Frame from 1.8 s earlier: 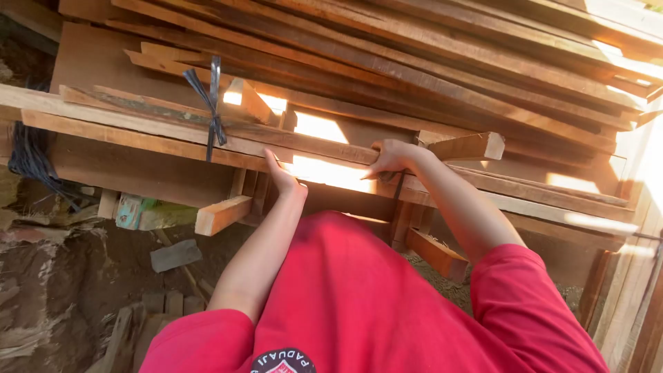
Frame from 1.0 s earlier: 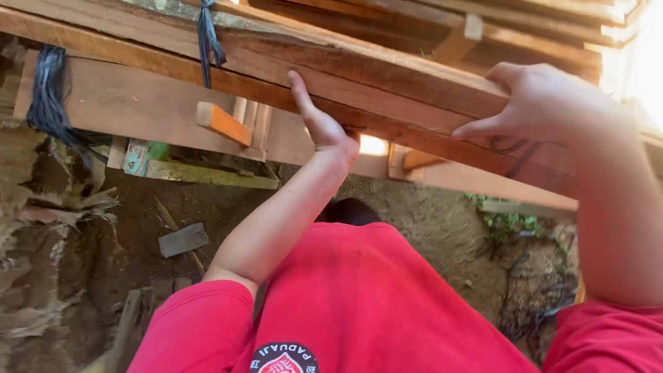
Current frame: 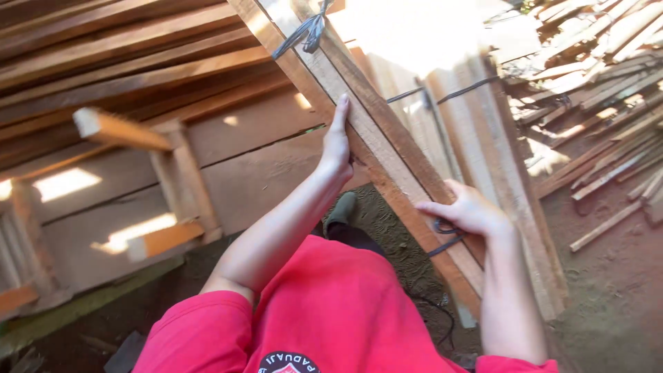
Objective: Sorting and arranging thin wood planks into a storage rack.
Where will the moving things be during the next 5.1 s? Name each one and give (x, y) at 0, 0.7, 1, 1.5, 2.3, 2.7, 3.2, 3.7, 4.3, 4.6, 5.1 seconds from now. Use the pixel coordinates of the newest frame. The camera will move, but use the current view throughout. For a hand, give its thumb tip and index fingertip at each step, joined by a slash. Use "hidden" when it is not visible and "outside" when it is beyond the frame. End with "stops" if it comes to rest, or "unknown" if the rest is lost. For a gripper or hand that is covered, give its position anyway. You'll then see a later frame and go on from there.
tied bundle of wood planks: (370, 143) (383, 105) (373, 107) (384, 97) (389, 93) (389, 93) (383, 90) (390, 94) (391, 88) stops
left hand: (344, 95)/(346, 109) (382, 45)/(379, 61) (357, 36)/(356, 54) (382, 56)/(358, 63) (394, 51)/(380, 60) (394, 55)/(380, 59) (388, 117)/(375, 133) (395, 132)/(394, 161) (394, 133)/(392, 160) (389, 114)/(381, 136) (396, 121)/(397, 131)
right hand: (419, 212)/(434, 200) (415, 136)/(418, 154) (412, 133)/(417, 147) (389, 166)/(437, 140) (384, 158)/(432, 133) (388, 162)/(427, 132) (471, 135)/(469, 149) (499, 122)/(484, 147) (480, 141)/(498, 139) (396, 183)/(439, 161) (403, 186)/(431, 155)

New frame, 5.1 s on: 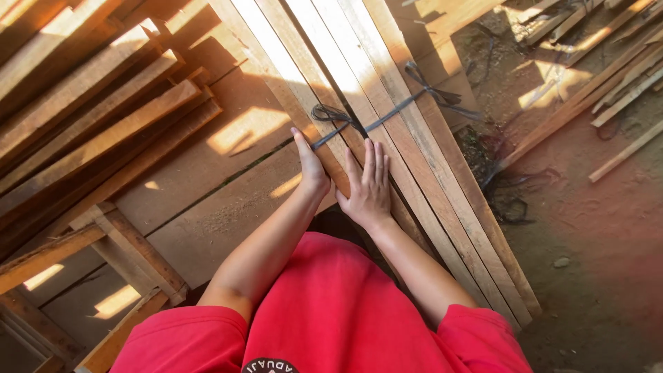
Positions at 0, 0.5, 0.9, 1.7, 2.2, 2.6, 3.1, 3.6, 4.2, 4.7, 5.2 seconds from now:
tied bundle of wood planks: (297, 73) (296, 65) (310, 55) (309, 50) (331, 84) (319, 85) stops
left hand: (292, 128)/(314, 125) (322, 69)/(288, 31) outside outside (297, 114)/(267, 84) (267, 180)/(236, 159) (107, 293)/(75, 283) (18, 340)/(0, 335) (1, 347)/outside (3, 339)/(8, 336) (12, 339)/(16, 337)
right hand: (337, 188)/(348, 147) (309, 141)/(338, 83) (295, 113)/(320, 51) (300, 93)/(315, 41) (310, 125)/(326, 95) (283, 179)/(285, 149) (122, 293)/(99, 278) (34, 305)/(35, 285) (26, 298)/(37, 281) (25, 283)/(45, 270) (30, 282)/(51, 270)

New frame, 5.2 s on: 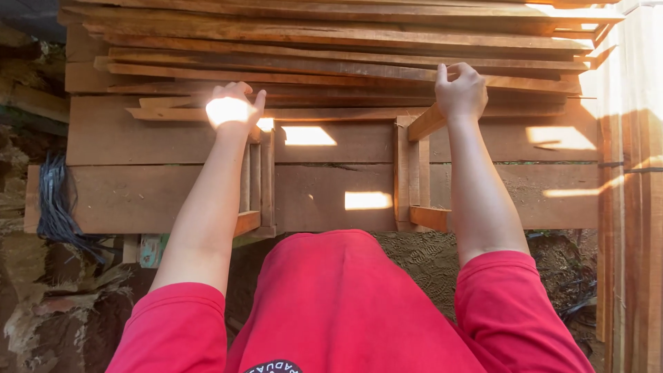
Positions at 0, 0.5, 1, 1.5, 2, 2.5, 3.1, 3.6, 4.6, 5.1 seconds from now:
thin orange-brown wood plank: hidden hidden hidden hidden outside outside outside (333, 15) (338, 41) (347, 86)
left hand: (260, 94)/(246, 96) (258, 89)/(248, 95) (258, 87)/(247, 89) (269, 50)/(254, 49) outside outside outside (294, 16)/outside (288, 40)/(283, 16) (295, 92)/(293, 72)
right hand: (444, 67)/(447, 74) (446, 61)/(449, 71) (440, 63)/(447, 66) (407, 35)/(417, 20) outside outside outside (371, 21)/outside (380, 31)/(386, 12) (383, 86)/(386, 64)

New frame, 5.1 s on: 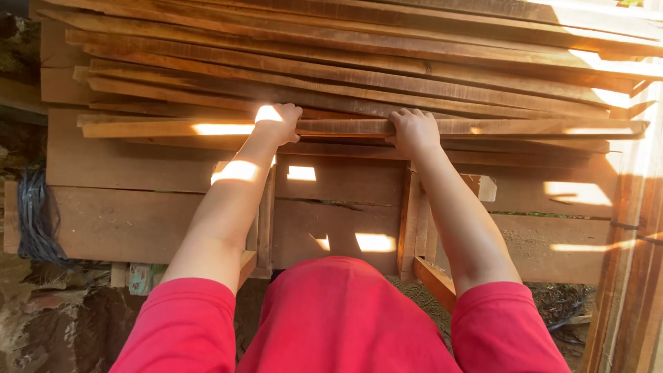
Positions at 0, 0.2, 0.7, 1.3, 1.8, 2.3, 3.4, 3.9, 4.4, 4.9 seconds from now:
thin dark reddish wood plank: (347, 105) (347, 105) (342, 100) (346, 115) (347, 145) stops
long brown wood plank: hidden hidden hidden hidden hidden outside (342, 12) (342, 24) stops
thin tan wood plank: hidden hidden hidden hidden hidden hidden hidden outside outside (345, 1)
left hand: (295, 141)/(295, 120) (295, 144)/(294, 126) (312, 111)/(301, 73) (319, 134)/(303, 106) (320, 79)/(304, 69) outside outside outside unknown
right hand: (389, 144)/(394, 121) (385, 147)/(389, 132) (365, 112)/(385, 84) (357, 130)/(375, 111) (379, 66)/(391, 77) outside outside outside outside (391, 22)/outside

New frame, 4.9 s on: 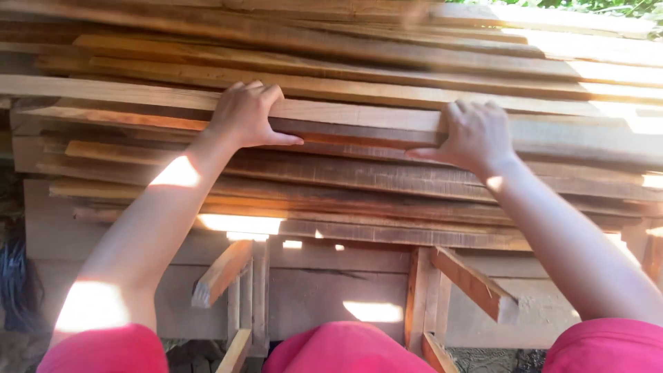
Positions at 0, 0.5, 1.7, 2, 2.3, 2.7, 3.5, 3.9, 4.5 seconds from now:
thin pale wood plank: (357, 116) (349, 182) (380, 360) (373, 340) (364, 304) (355, 283) (353, 333) (350, 360) (351, 354)
thin tan wood plank: (357, 135) (350, 169) (361, 264) stops
left hand: (293, 143)/(274, 103) (287, 195)/(281, 158) outside outside (311, 348)/(303, 323) (308, 293)/(309, 282) (329, 358)/(319, 341) outside/(316, 368) outside/(315, 368)
right hand: (414, 153)/(449, 121) (419, 211)/(430, 175) outside outside (433, 357)/(430, 329) (408, 318)/(407, 296) (380, 370)/(388, 351) outside outside

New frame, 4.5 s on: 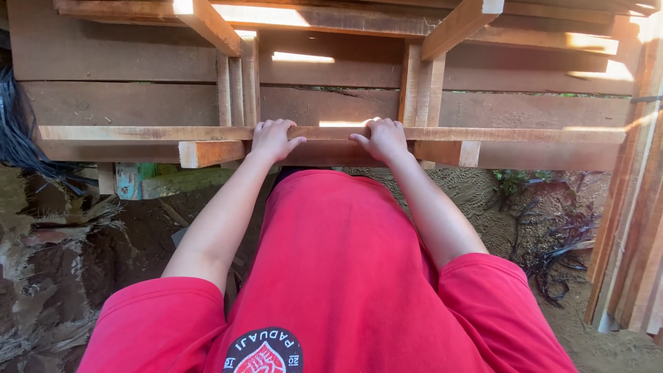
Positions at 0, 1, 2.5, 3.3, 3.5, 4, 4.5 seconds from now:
thin dark reddish wood plank: (337, 20) (337, 20) (339, 26) outside outside (343, 48) (337, 72)
left hand: (302, 141)/(294, 129) (308, 141)/(301, 132) (301, 25)/outside outside (287, 6)/outside (294, 59)/(293, 35) (298, 72)/(298, 56)
right hand: (352, 138)/(367, 132) (351, 139)/(363, 135) (372, 27)/outside outside (402, 14)/outside (393, 66)/(391, 37) (369, 75)/(366, 55)

